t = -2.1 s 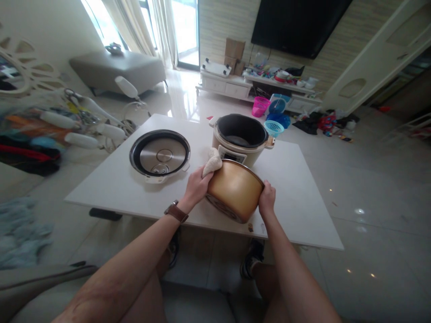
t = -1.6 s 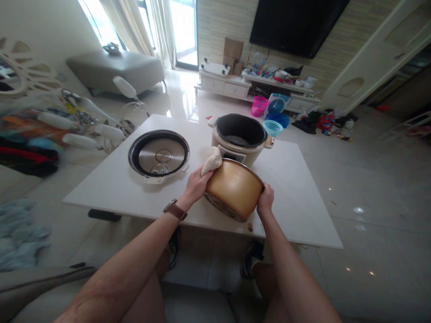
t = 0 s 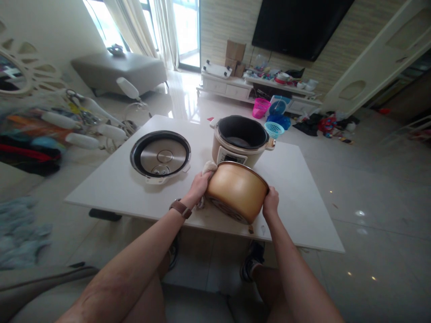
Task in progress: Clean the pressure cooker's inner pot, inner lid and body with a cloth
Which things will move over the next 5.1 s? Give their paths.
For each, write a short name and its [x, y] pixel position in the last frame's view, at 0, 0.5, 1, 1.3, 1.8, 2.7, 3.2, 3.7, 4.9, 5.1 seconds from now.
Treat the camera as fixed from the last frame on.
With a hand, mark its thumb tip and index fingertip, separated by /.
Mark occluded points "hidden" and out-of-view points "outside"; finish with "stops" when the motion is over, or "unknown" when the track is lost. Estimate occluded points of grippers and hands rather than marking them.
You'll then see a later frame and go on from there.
beige patterned cloth: [208, 170] [213, 165] [209, 167] [215, 161] [201, 173] [205, 176] [209, 163] [206, 174] [204, 173] [204, 170]
left hand: [211, 171]/[214, 173] [215, 171]/[218, 168] [212, 170]/[215, 168] [218, 179]/[221, 166] [206, 172]/[210, 175] [210, 174]/[214, 176] [211, 170]/[214, 167] [212, 173]/[216, 176] [209, 174]/[213, 178] [207, 170]/[210, 172]
right hand: [269, 185]/[265, 192] [270, 180]/[269, 192] [267, 183]/[262, 192] [261, 185]/[256, 194] [263, 186]/[258, 193] [271, 179]/[266, 192] [264, 179]/[261, 191] [269, 183]/[265, 193] [262, 189]/[259, 195] [268, 183]/[263, 191]

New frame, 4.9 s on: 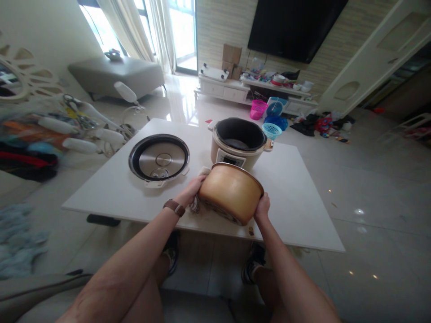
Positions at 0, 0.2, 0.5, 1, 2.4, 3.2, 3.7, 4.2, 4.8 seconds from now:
gold inner pot: [231, 193] [231, 193] [237, 197] [237, 197] [234, 191] [237, 195] [237, 194] [233, 190] [240, 194]
beige patterned cloth: [203, 175] [203, 173] [214, 169] hidden [205, 169] [208, 176] [217, 166] [204, 173] [219, 168]
left hand: [208, 176]/[212, 180] [206, 172]/[209, 174] [216, 176]/[218, 171] unknown
right hand: [261, 190]/[259, 196] [267, 184]/[262, 192] [267, 179]/[270, 194] [270, 182]/[269, 194] [266, 183]/[262, 193] [270, 182]/[270, 195] [268, 183]/[267, 196] [267, 180]/[262, 193] [271, 182]/[270, 194]

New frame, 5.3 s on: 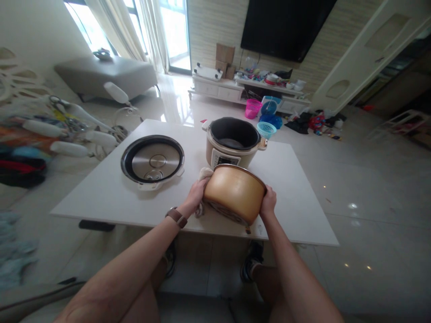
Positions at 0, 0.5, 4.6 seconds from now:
beige patterned cloth: [205, 176] [202, 165] [196, 182]
left hand: [209, 177]/[212, 177] [203, 173]/[206, 166] [192, 172]/[202, 171]

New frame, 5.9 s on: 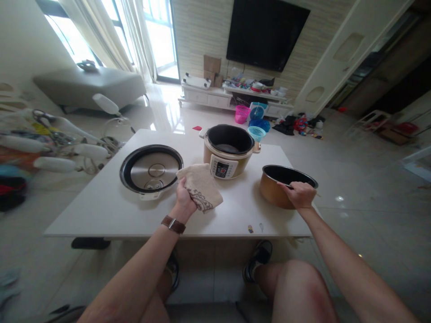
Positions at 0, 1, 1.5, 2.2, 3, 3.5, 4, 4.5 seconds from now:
gold inner pot: [286, 187] [286, 191] [282, 196] stops
beige patterned cloth: [201, 186] [198, 183] [194, 180] [188, 177] [184, 175] [168, 165] [212, 189] [234, 213]
pressure cooker body: [228, 151] [228, 151] [228, 151] [227, 152] [226, 158] [228, 173] [241, 174] [241, 174]
left hand: [186, 177]/[197, 173] [179, 176]/[190, 168] [175, 175]/[185, 166] [168, 172]/[179, 164] [164, 171]/[175, 162] [143, 169]/[155, 158] [193, 174]/[206, 170] [219, 189]/[230, 189]
right hand: [280, 182]/[292, 193] [282, 205]/[288, 211] [276, 184]/[278, 182] [256, 144]/[255, 151] [250, 164]/[250, 165] [243, 193]/[245, 194] [251, 206]/[235, 204] [242, 209]/[241, 201]

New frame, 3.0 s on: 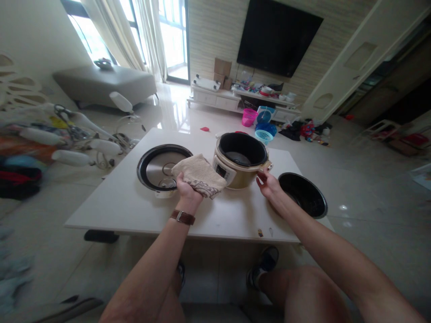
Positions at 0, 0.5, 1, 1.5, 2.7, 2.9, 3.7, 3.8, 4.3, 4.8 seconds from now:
beige patterned cloth: [200, 175] [186, 165] [230, 191] [255, 216] [241, 185] [255, 179] [241, 162] [236, 174] [238, 180] [257, 179]
pressure cooker body: [240, 161] [243, 176] [263, 178] [263, 178] [242, 185] stops
left hand: [182, 171]/[192, 162] [163, 168]/[174, 157] [212, 175]/[223, 172] [240, 191]/[249, 192] [222, 180]/[216, 174] stops
right hand: [263, 168]/[263, 169] [257, 197]/[259, 197] [274, 209]/[255, 207] [263, 213]/[260, 204] [251, 193]/[249, 187] [257, 180]/[259, 178] [252, 169]/[250, 166] [248, 182]/[242, 178] [245, 176]/[241, 178] [255, 184]/[253, 184]

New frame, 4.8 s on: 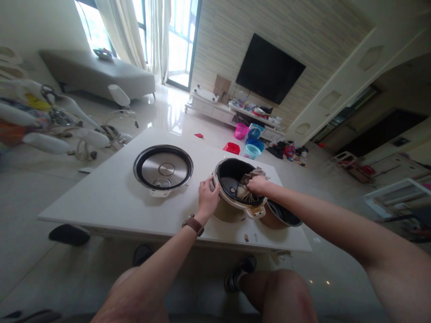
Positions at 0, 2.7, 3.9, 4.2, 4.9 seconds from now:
beige patterned cloth: [249, 187] [239, 192] [257, 166] [262, 158] [252, 183]
right hand: [246, 191]/[244, 191] [251, 200]/[243, 200] unknown

